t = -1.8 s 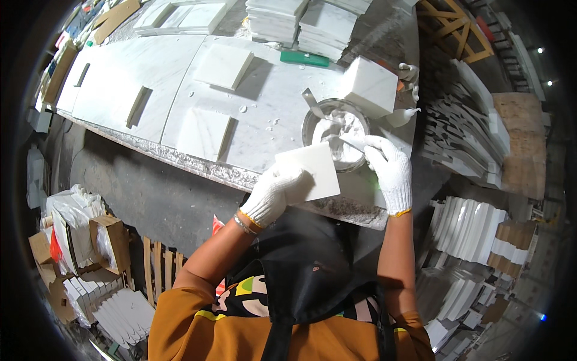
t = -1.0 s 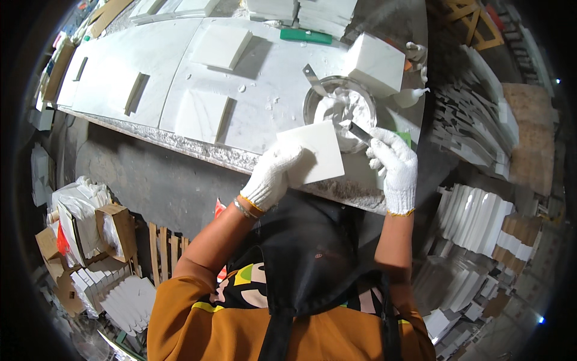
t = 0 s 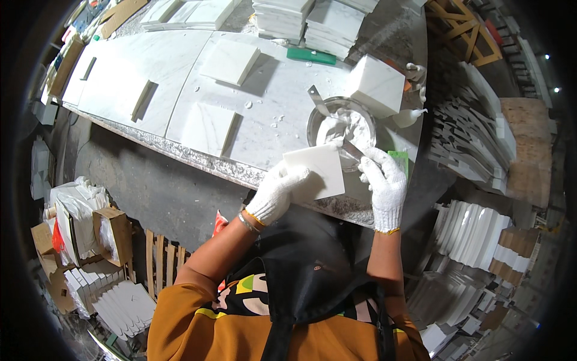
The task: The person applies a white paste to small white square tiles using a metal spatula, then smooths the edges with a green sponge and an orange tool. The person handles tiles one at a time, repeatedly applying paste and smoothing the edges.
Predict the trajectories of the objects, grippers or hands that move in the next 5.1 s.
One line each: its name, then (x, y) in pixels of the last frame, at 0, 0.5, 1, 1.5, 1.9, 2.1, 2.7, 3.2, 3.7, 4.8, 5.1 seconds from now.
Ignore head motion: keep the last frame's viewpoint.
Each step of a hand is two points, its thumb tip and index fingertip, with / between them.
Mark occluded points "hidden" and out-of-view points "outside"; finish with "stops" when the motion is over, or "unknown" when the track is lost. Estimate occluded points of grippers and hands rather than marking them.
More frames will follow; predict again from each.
small white squeeze bottle: (407, 117) (407, 117) (407, 117) (407, 117) (407, 117) (407, 117) (420, 137) (374, 168) (369, 169) stops
right hand: (366, 160)/(366, 148) (370, 161)/(369, 149) (370, 166)/(369, 156) (374, 166)/(372, 157) (371, 156)/(371, 146) (402, 144)/(408, 137) (409, 139)/(413, 129) (366, 176)/(370, 158) stops

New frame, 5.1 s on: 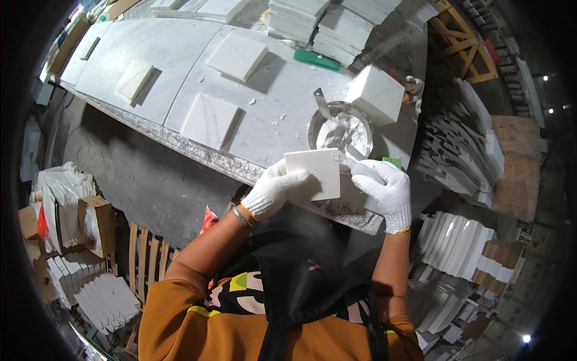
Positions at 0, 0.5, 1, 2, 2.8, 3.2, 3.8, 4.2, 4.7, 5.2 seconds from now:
small white squeeze bottle: (364, 171) (364, 172) (364, 171) (365, 170) (412, 134) (400, 132) (390, 140) stops
right hand: (359, 179)/(363, 165) (361, 179)/(365, 165) (361, 179)/(365, 165) (359, 176)/(364, 162) (405, 138)/(412, 130) (400, 144)/(412, 128) (361, 167)/(366, 155) (372, 155)/(370, 146) (376, 157)/(370, 149) (374, 160)/(371, 151)

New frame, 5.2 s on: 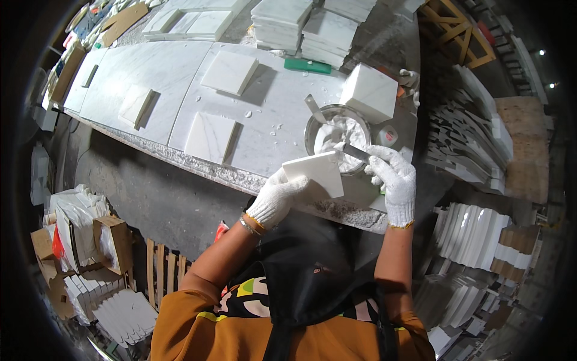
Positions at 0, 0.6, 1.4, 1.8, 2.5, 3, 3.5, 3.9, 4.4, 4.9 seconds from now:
small white squeeze bottle: (388, 136) (388, 136) (388, 136) (388, 136) (386, 138) (388, 140) (399, 136) (390, 159) (369, 171) (366, 170)
light green rectangular block: (385, 186) (385, 186) (385, 186) (385, 186) (398, 173) (395, 178) (394, 170) stops
right hand: (374, 159)/(370, 150) (373, 162)/(369, 151) (381, 160)/(378, 152) (367, 159)/(366, 149) (392, 149)/(384, 130) (386, 148)/(384, 129) (404, 143)/(403, 128) (392, 169)/(391, 150) (368, 175)/(369, 162) (366, 175)/(369, 160)

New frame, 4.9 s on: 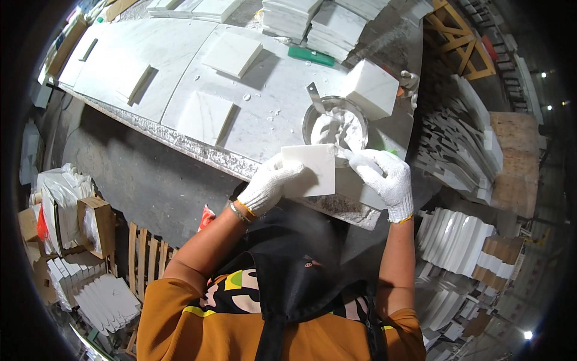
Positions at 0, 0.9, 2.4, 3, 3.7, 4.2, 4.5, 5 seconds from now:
metal spatula: (345, 147) (345, 147) (345, 147) (359, 144) (354, 147) stops
small white squeeze bottle: (362, 163) (401, 151) (398, 124) stops
right hand: (361, 168)/(364, 154) (400, 159)/(404, 143) (398, 155)/(405, 142) (366, 152)/(364, 147) (367, 156)/(363, 149) stops

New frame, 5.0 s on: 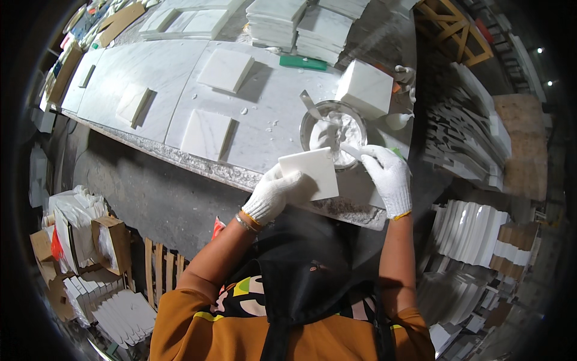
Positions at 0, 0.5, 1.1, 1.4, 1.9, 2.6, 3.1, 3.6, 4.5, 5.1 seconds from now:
white square tile: (308, 175) (309, 175) (310, 176) (311, 176) (312, 176) (312, 177) (310, 177) (308, 177) (310, 175) (302, 166)
small white squeeze bottle: (398, 121) (398, 121) (392, 152) (368, 164) (364, 165) (363, 164) (403, 150) (396, 122) (399, 117) (399, 117)
right hand: (367, 158)/(366, 148) (401, 137)/(416, 126) (386, 161)/(392, 142) (366, 172)/(368, 157) (365, 170)/(367, 155) (365, 169)/(366, 155) (400, 159)/(405, 143) (391, 131)/(401, 116) (394, 152)/(400, 141) (361, 154)/(356, 150)

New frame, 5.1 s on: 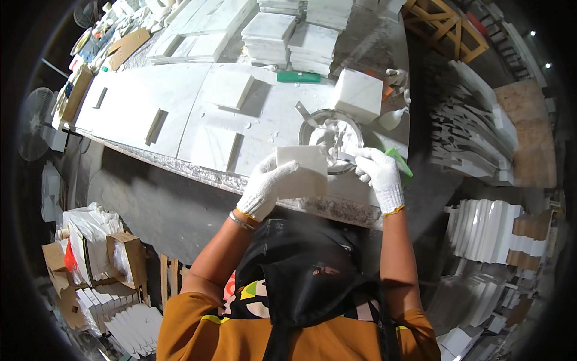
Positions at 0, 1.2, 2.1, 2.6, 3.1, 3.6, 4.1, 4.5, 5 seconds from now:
white square tile: (302, 171) (324, 199) (387, 189) stops
metal spatula: (347, 157) (392, 158) (413, 202) (404, 199) (405, 200) (413, 197) (402, 196) stops
left hand: (293, 165)/(297, 154) (324, 188)/(324, 182) (388, 193)/(399, 170) (371, 209)/(385, 175) stops
right hand: (358, 157)/(354, 154) (400, 165)/(399, 164) (416, 213)/(415, 205) (407, 212)/(407, 203) (401, 219)/(404, 207) (414, 216)/(414, 205) (403, 214)/(403, 202) stops

